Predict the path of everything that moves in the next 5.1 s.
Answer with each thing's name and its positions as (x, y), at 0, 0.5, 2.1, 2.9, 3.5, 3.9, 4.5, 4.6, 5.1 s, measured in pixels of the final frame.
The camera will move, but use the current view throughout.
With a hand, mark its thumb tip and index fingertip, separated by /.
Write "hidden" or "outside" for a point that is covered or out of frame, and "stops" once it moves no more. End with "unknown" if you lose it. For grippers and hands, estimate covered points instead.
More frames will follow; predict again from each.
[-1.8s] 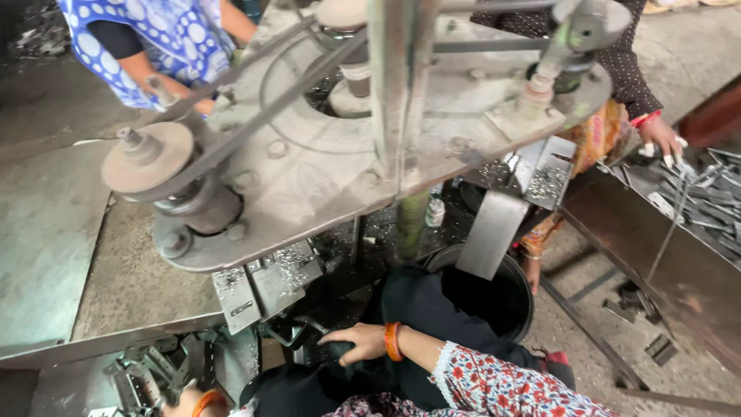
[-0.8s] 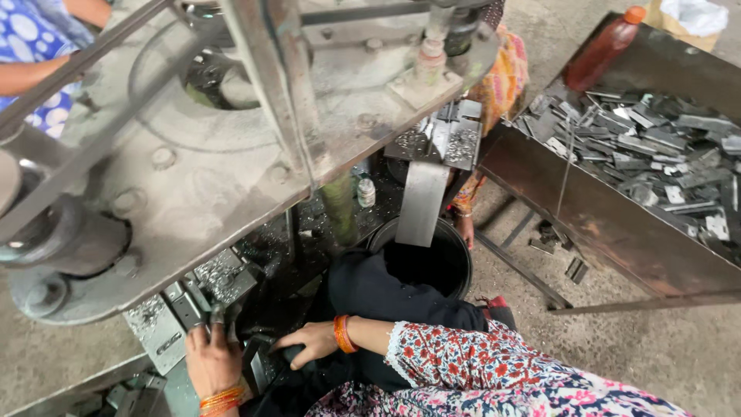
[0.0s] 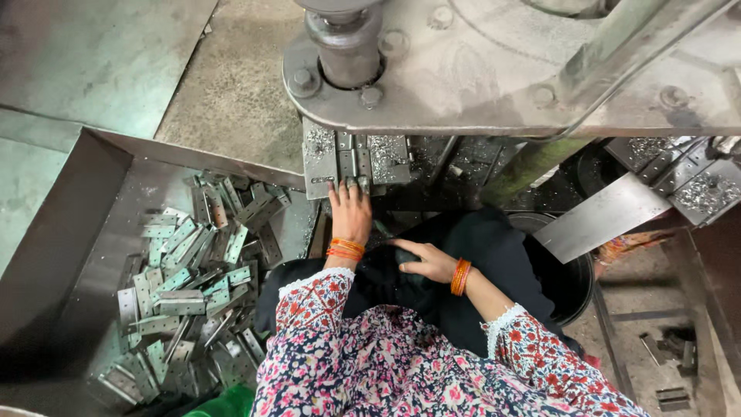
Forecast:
metal lever with black handle: (402, 251) (399, 250) (374, 210) (403, 236) (407, 252) (413, 249) (416, 255) (415, 250) (417, 260)
steel hinge with holes: (352, 160) (355, 158) hidden (342, 127) (353, 149) (361, 142) (365, 138) stops
right hand: (401, 269)/(391, 241) (401, 275)/(401, 231) (377, 238)/(368, 212) (407, 264)/(405, 225) (411, 274)/(411, 236) (413, 271)/(414, 231) (419, 278)/(419, 238) (418, 273)/(418, 233) (418, 279)/(420, 242)

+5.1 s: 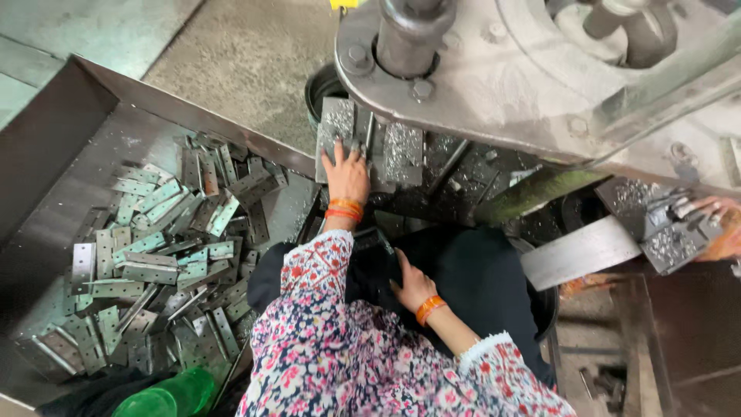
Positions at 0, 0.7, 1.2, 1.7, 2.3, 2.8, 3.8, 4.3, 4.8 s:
metal lever with black handle: (394, 264) (394, 262) (394, 247) (395, 246) (399, 251) (399, 249) (395, 266) stops
steel hinge with holes: (368, 134) (371, 129) (371, 168) (374, 180) (375, 167) (367, 157) (366, 144) (363, 129) (362, 127)
left hand: (362, 166)/(362, 154) (365, 155)/(365, 144) (369, 199)/(363, 189) (364, 188)/(363, 175) (353, 170)/(345, 151) (365, 180)/(364, 174) (364, 172)/(363, 166) (365, 163)/(362, 157) (366, 157)/(363, 145)
right hand: (391, 283)/(399, 248) (392, 282)/(400, 246) (392, 267)/(399, 230) (392, 258)/(399, 227) (400, 186)/(400, 174) (394, 250)/(399, 218) (397, 290)/(401, 247) (395, 282)/(401, 243) (390, 286)/(395, 246)

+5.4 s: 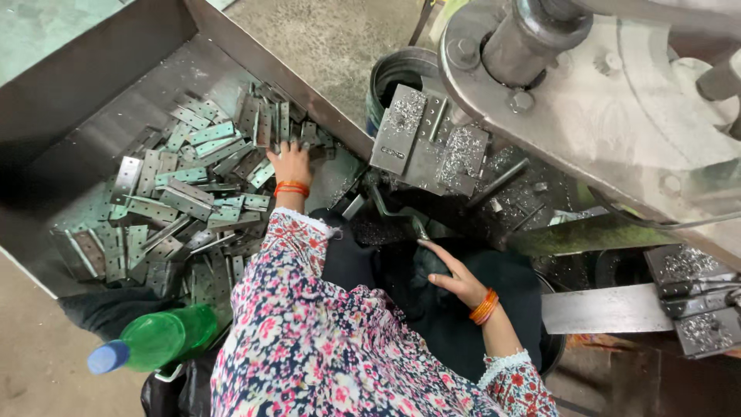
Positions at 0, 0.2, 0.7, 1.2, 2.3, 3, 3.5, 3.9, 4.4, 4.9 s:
metal lever with black handle: (426, 257) (429, 257) (428, 255) (434, 258) (430, 251) (431, 248) (425, 260) (422, 276) (413, 243) (412, 252)
steel hinge with holes: hidden hidden (295, 137) (425, 161) (430, 141) (430, 142) (431, 140) (441, 146) (413, 134) (412, 136)
left hand: (307, 165)/(305, 146) (305, 159)/(306, 154) (300, 150)/(299, 130) (412, 178)/(412, 168) (419, 173)/(414, 167) (419, 172)/(415, 166) (418, 172)/(414, 166) (425, 178)/(422, 176) (396, 160)/(395, 153) (393, 156)/(395, 149)
right hand: (431, 280)/(420, 243) (434, 278)/(423, 243) (432, 275)/(421, 242) (432, 275)/(423, 240) (423, 270)/(439, 235) (426, 268)/(441, 234) (418, 278)/(434, 242) (417, 293)/(438, 258) (406, 270)/(425, 242) (408, 277)/(424, 244)

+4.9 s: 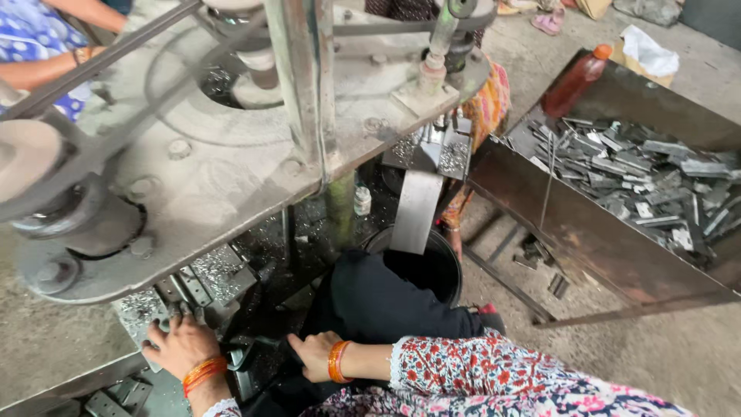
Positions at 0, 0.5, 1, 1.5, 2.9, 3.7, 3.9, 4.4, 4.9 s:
metal lever with black handle: (289, 350) (294, 363) (286, 342) (295, 344) (297, 341) (295, 353) (289, 353) (290, 361) (280, 367)
steel hinge with holes: (186, 290) (180, 303) (195, 283) (198, 279) (189, 267) (190, 285) (199, 303) (200, 321) (207, 322)
left hand: (192, 319)/(190, 311) (196, 326)/(186, 316) (202, 308)/(200, 303) (208, 306)/(205, 301) (204, 294)/(198, 286) (208, 313)/(201, 303) (218, 334)/(214, 325) (215, 351)/(208, 338) (181, 345)/(172, 341)
right hand: (307, 369)/(291, 332) (313, 377)/(298, 345) (299, 358)/(286, 321) (308, 361)/(295, 325) (310, 356)/(295, 322) (305, 368)/(292, 332) (299, 369)/(286, 332) (302, 379)/(291, 342) (244, 324)/(237, 287)

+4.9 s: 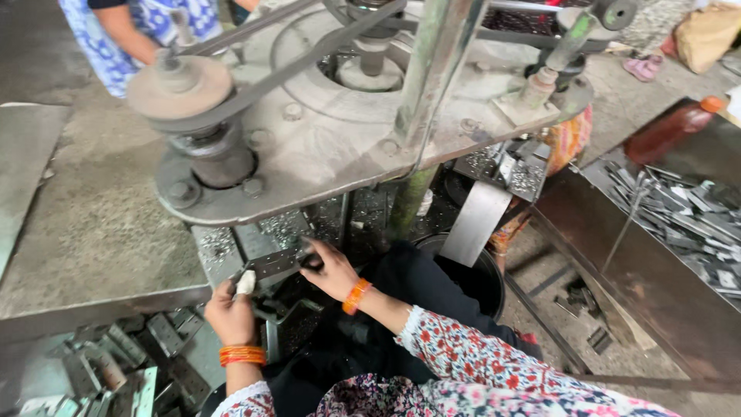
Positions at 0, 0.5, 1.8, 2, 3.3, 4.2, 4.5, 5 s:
metal lever with black handle: (326, 322) (326, 322) (341, 321) (338, 315) (341, 318) (338, 311) (339, 317) (342, 325)
steel hinge with holes: (272, 265) (262, 256) (249, 243) (251, 235) (251, 227) (244, 225) (239, 221) (238, 219)
left hand: (248, 280)/(241, 274) (240, 281)/(221, 268) (263, 271)/(258, 257) (265, 263)/(261, 254) (264, 251)/(261, 245) (261, 248)/(257, 240) (263, 250)/(257, 245) (261, 243)/(258, 238)
right hand: (303, 274)/(304, 241) (285, 282)/(275, 273) (346, 340)/(339, 303) (345, 336)/(338, 299) (349, 333)/(338, 296) (346, 327)/(335, 292) (347, 333)/(338, 298) (347, 336)/(337, 302)

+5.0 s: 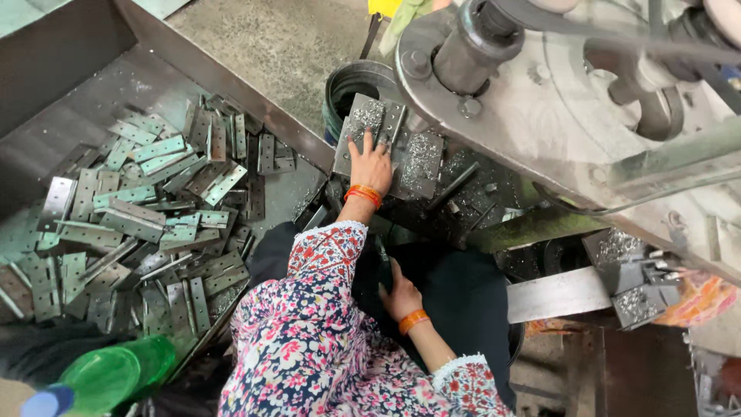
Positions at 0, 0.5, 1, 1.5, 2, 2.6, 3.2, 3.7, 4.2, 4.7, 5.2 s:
metal lever with black handle: (386, 273) (397, 262) (392, 268) (396, 271) (395, 265) (394, 267) (392, 265) (392, 255) stops
steel hinge with holes: hidden hidden (206, 223) (226, 190) (327, 163) (376, 171) (386, 171) (384, 162) (378, 166) (375, 164) (368, 162)
left hand: (387, 160)/(385, 154) (335, 169)/(324, 153) (225, 236)/(224, 228) (226, 215)/(224, 199) (335, 175)/(323, 144) (366, 179)/(369, 161) (383, 200)/(389, 182) (380, 198)/(390, 179) (366, 204)/(389, 186) (364, 208)/(376, 183) (359, 200)/(351, 184)
right hand: (381, 285)/(394, 254) (402, 274)/(397, 245) (400, 270)/(386, 247) (404, 272)/(390, 248) (400, 274)/(389, 249) (398, 276)/(389, 248) (393, 273)/(387, 247) (391, 268)/(385, 239) (392, 276)/(382, 245) (390, 275)/(382, 245) (387, 273)/(379, 244)

